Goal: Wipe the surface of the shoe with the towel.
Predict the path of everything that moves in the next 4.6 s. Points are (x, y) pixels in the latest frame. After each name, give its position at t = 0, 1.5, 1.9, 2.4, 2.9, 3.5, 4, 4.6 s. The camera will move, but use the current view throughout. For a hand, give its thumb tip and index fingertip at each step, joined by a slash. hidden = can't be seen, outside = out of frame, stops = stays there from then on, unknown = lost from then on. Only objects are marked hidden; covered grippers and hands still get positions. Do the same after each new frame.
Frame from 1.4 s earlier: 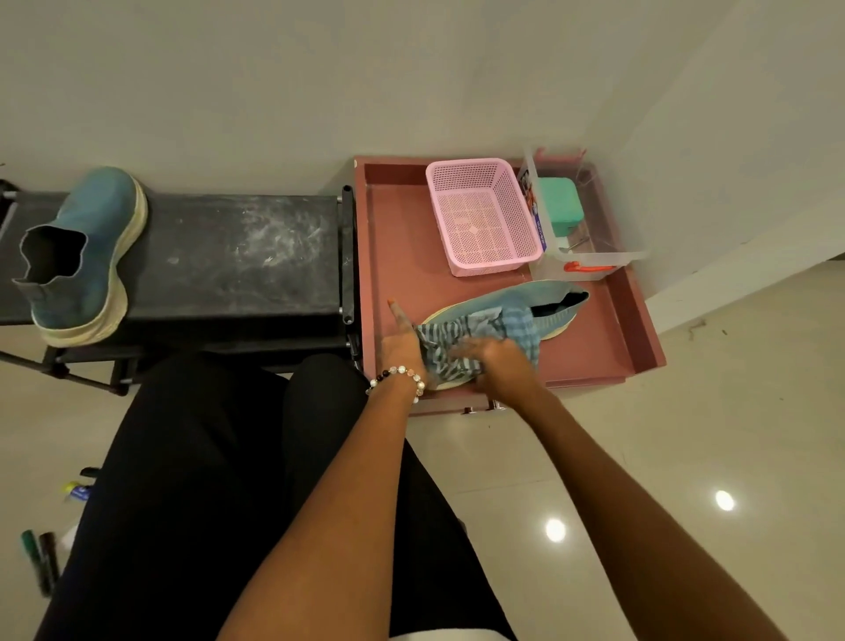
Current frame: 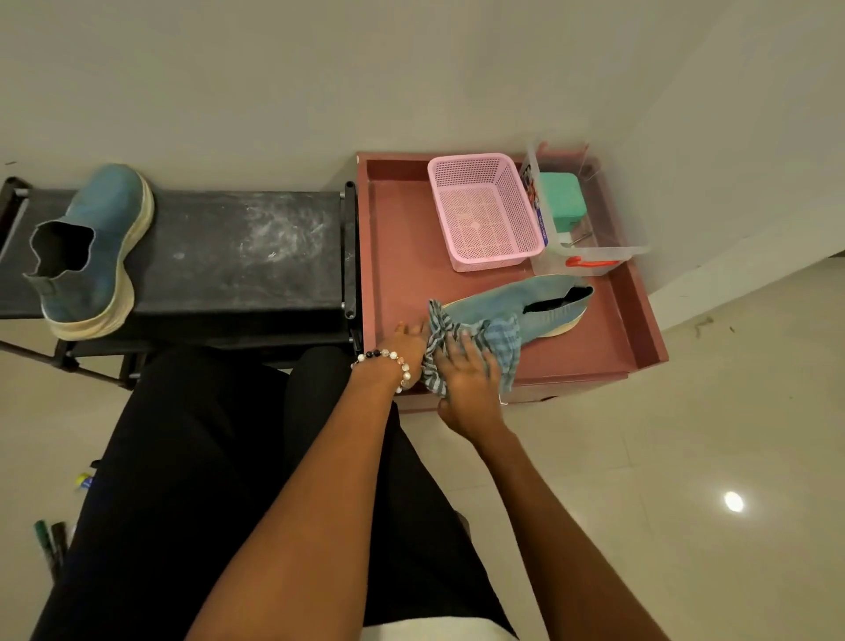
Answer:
blue checkered towel: (471, 346) (480, 358) (519, 326) (540, 331) (530, 326) (487, 350) (546, 321) (490, 345)
left hand: (405, 360)/(426, 319) (397, 381)/(402, 345) (403, 377)/(427, 327) (404, 379)/(433, 328) (406, 379)/(435, 328) (406, 376)/(432, 331) (402, 355)/(438, 318) (397, 356)/(430, 318)
right hand: (447, 397)/(436, 351) (437, 381)/(437, 360) (505, 360)/(503, 339) (514, 347)/(517, 341) (500, 347)/(498, 319) (457, 368)/(456, 339) (523, 353)/(523, 334) (508, 401)/(477, 360)

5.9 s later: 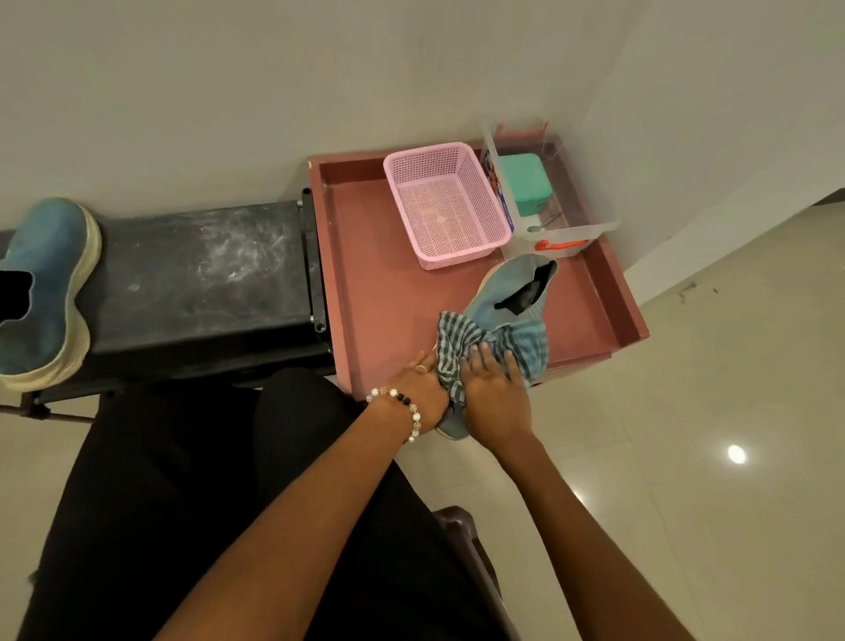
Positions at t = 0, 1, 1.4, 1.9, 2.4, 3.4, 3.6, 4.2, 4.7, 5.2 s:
blue slip-on shoe: (496, 324) (495, 333) (498, 331) (496, 334) (470, 361) (448, 348) stops
blue checkered towel: (490, 346) (490, 325) (470, 355) (464, 363) (523, 396) (474, 376) (476, 420) (453, 406) (458, 401) (465, 385)
left hand: (445, 401)/(442, 379) (472, 433)/(454, 358) (467, 450)/(455, 381) (448, 439)/(443, 395) (458, 468)/(442, 445) (425, 393)/(429, 343) (426, 395)/(434, 340) (423, 402)/(436, 340) (415, 401)/(433, 340) (412, 403)/(432, 338)
right hand: (457, 399)/(466, 353) (467, 354)/(481, 318) (460, 388)/(459, 349) (469, 387)/(450, 372) (529, 373)/(516, 376) (456, 426)/(465, 387) (461, 452)/(445, 404) (450, 435)/(444, 391) (446, 426)/(449, 379) (465, 432)/(472, 381)

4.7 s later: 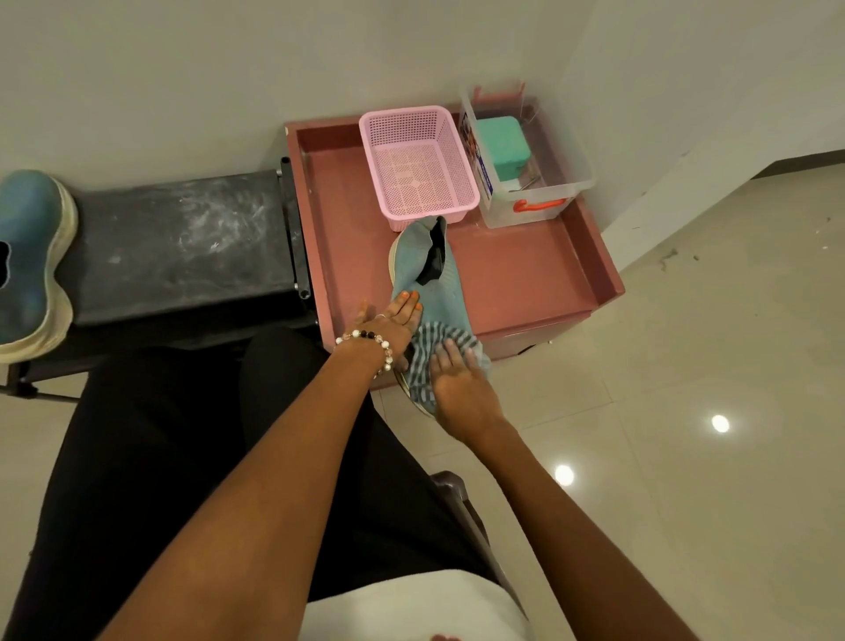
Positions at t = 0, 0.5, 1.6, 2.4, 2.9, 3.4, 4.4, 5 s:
blue slip-on shoe: (434, 309) (433, 309) (433, 314) (435, 313) (435, 319) (440, 325) (466, 307) (482, 288)
blue checkered towel: (441, 357) (448, 343) (444, 308) (448, 335) (449, 315) (493, 360) (505, 326) (463, 319)
left hand: (400, 361)/(416, 302) (397, 363)/(415, 301) (398, 348)/(416, 304) (400, 356)/(417, 304) (399, 357)/(416, 305) (396, 330)/(429, 298) (424, 361)/(419, 314) (375, 355)/(394, 291)
right hand: (430, 381)/(432, 336) (449, 387)/(455, 339) (432, 329)/(440, 292) (448, 371)/(443, 322) (445, 354)/(442, 309) (520, 340)/(510, 325) (521, 310)/(508, 287) (446, 343)/(468, 300)

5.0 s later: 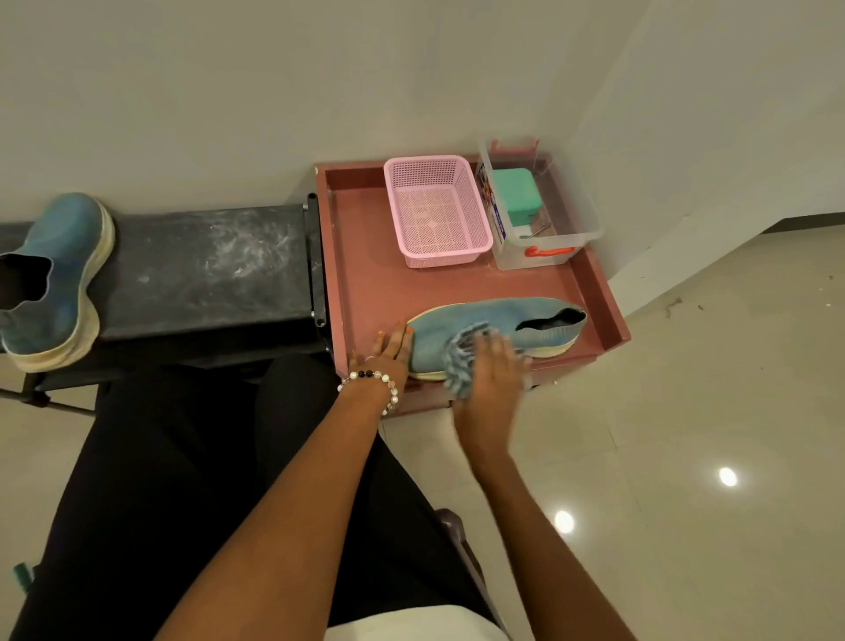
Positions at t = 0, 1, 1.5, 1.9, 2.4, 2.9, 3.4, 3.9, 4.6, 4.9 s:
blue slip-on shoe: (491, 328) (480, 326) (482, 327) (489, 324) (488, 323) (491, 321) (482, 323) (490, 318) (475, 320) (478, 322)
blue checkered towel: (473, 357) (518, 349) (527, 345) (443, 383) (438, 377) (427, 368) (534, 337) (436, 378) (513, 329) (530, 327)
left hand: (384, 386)/(407, 325) (382, 381)/(405, 329) (387, 375)/(406, 330) (385, 380)/(404, 330) (379, 385)/(404, 329) (392, 397)/(401, 332) (388, 374)/(407, 331) (393, 389)/(407, 334) (449, 375)/(465, 328) (435, 386)/(458, 331)
right hand: (455, 379)/(478, 338) (506, 383)/(500, 338) (520, 369)/(511, 322) (458, 413)/(446, 356) (443, 389)/(440, 339) (412, 394)/(418, 341) (541, 367)/(527, 319) (451, 399)/(423, 360) (499, 363)/(511, 316) (548, 355)/(527, 321)

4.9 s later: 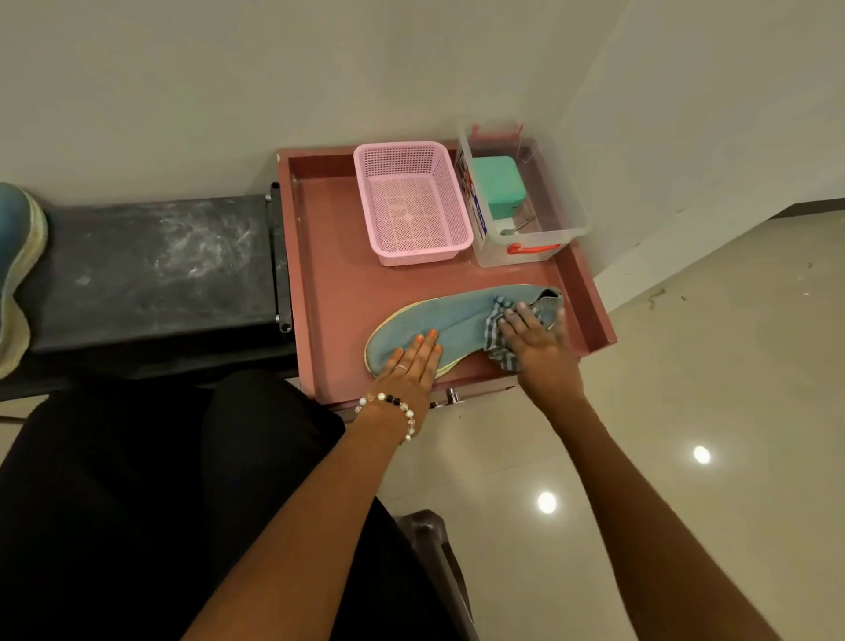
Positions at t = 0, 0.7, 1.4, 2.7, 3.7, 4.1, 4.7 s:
blue checkered towel: (512, 330) (507, 341) (486, 342) (527, 329) (528, 345) stops
left hand: (411, 396)/(435, 337) (410, 395)/(436, 337) (409, 395)/(433, 338) (456, 379)/(467, 324) (441, 396)/(467, 327) stops
right hand: (531, 360)/(509, 324) (534, 375)/(511, 335) (505, 383)/(489, 342) (508, 367)/(521, 317) (545, 375)/(525, 335) (535, 387)/(524, 337) (500, 348)/(500, 326)

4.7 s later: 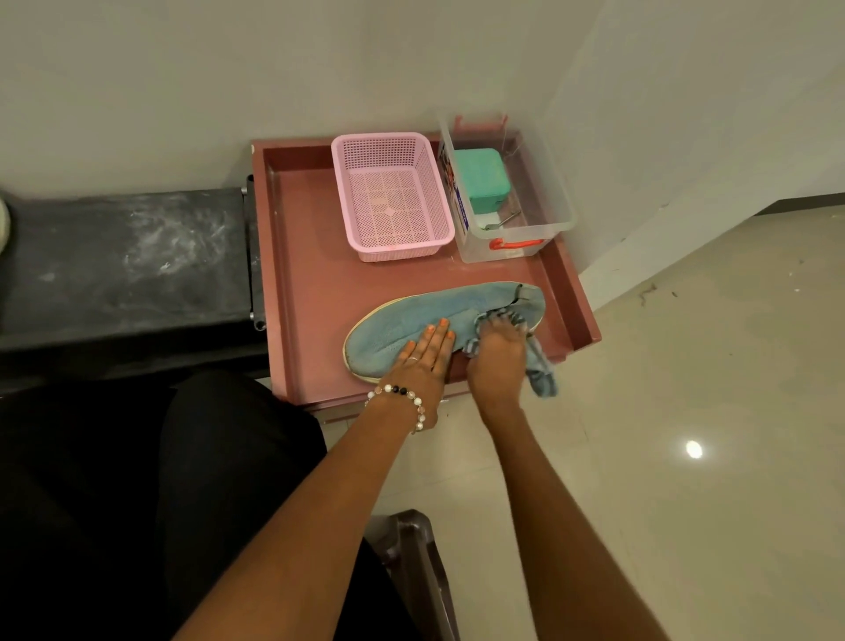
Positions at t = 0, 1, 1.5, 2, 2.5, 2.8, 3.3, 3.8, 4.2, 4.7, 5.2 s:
blue slip-on shoe: (441, 321) (424, 334) (412, 334) (401, 341) stops
blue checkered towel: (508, 342) (549, 347) (481, 340) (502, 336) (490, 344) (476, 343) (490, 344) (575, 365) (496, 335) (490, 360) (497, 338)
left hand: (427, 397)/(447, 326) (397, 412)/(424, 343) (418, 372)/(433, 322) (429, 383)/(451, 330) (422, 394)/(448, 333) (421, 406)/(445, 336) (422, 403)/(444, 334) stops
right hand: (481, 346)/(482, 323) (564, 363)/(571, 327) (490, 367)/(468, 340) (498, 361)/(490, 334) (503, 354)/(489, 341) (465, 355)/(456, 349) (478, 358)/(471, 347) (583, 374)/(590, 341) (484, 365)/(490, 348) (492, 352)/(479, 331) (470, 377)/(481, 354)

